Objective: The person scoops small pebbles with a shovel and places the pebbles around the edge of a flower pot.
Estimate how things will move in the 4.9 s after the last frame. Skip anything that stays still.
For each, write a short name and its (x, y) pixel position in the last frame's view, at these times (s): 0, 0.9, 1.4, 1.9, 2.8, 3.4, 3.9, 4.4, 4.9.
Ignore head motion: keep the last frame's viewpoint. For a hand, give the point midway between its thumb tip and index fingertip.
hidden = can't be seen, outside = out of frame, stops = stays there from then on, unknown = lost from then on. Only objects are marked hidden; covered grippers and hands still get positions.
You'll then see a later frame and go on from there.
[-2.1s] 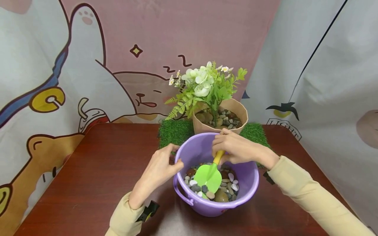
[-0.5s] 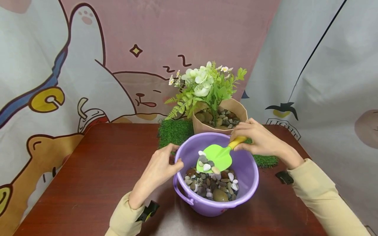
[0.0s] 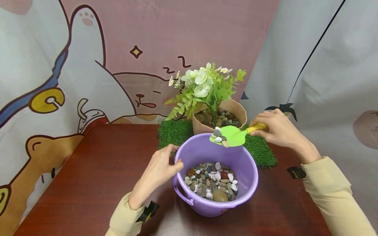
green toy shovel with yellow handle: (242, 134) (248, 121) (246, 117) (245, 115) (217, 160) (216, 162) (216, 160) (214, 164) (216, 161)
scoop of gray and white pebbles: (219, 138) (224, 120) hidden hidden hidden hidden hidden hidden hidden
right hand: (255, 133) (262, 118) (261, 115) (261, 112) (227, 154) stops

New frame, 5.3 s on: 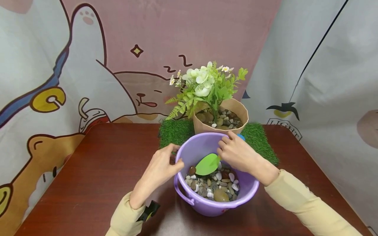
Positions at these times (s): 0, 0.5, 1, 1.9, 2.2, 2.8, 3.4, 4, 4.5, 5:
green toy shovel with yellow handle: (217, 159) (212, 164) (218, 160) (217, 160) (216, 160) (216, 160) (211, 164) (218, 159) (246, 134) (263, 118)
glossy reddish-brown pebble: (192, 170) (187, 177) (185, 172) (194, 172) (194, 172) (194, 172) (187, 177) (190, 173) (215, 135) (234, 114)
right hand: (227, 153) (223, 158) (229, 155) (228, 152) (227, 154) (227, 154) (222, 158) (230, 155) (260, 133) (278, 117)

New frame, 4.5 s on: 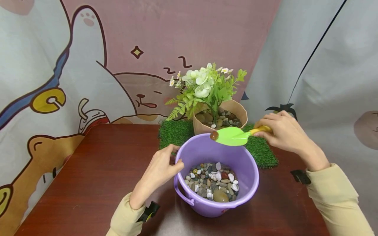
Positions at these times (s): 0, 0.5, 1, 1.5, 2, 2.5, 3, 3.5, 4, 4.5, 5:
green toy shovel with yellow handle: (246, 135) (262, 119) (264, 114) (256, 120) (225, 153) (223, 158) (218, 160) (209, 162) (213, 164) stops
glossy reddish-brown pebble: (214, 136) (234, 115) hidden hidden hidden hidden hidden hidden hidden hidden hidden
scoop of small white and amber pebbles: hidden hidden hidden hidden hidden hidden hidden hidden (193, 174) (189, 175) (189, 181)
right hand: (259, 133) (277, 117) (280, 113) (273, 117) (239, 149) (234, 153) (228, 156) (220, 156) (224, 157) (220, 159) (221, 161)

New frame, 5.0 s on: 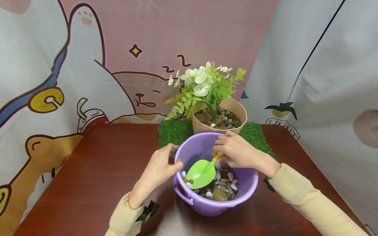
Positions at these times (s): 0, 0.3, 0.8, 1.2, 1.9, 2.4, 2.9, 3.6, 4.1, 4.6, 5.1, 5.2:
green toy shovel with yellow handle: (211, 165) (214, 164) (228, 149) (243, 135) (260, 109) (263, 103) (261, 113) (233, 150) (215, 164) (212, 173) stops
scoop of small white and amber pebbles: (188, 180) (191, 183) (201, 160) (215, 138) (235, 106) hidden hidden hidden hidden hidden hidden hidden
left hand: (184, 156) (184, 156) (184, 155) (184, 155) (184, 155) (185, 155) (184, 155) (185, 155) (185, 156) (184, 156) (195, 127) (198, 122)
right hand: (220, 160) (223, 159) (239, 147) (256, 133) (274, 109) (277, 102) (276, 111) (249, 147) (230, 160) (223, 169) (251, 113) (253, 111)

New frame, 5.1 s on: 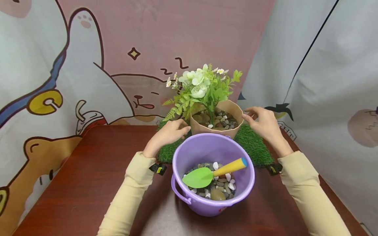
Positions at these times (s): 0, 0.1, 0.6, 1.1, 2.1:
tan flower pot with white flowers: (217, 121) (217, 121) (217, 121) (217, 121) (255, 124)
left hand: (193, 128) (196, 123) (199, 122) (199, 120) (235, 120)
right hand: (248, 113) (249, 112) (244, 116) (245, 118) (285, 114)

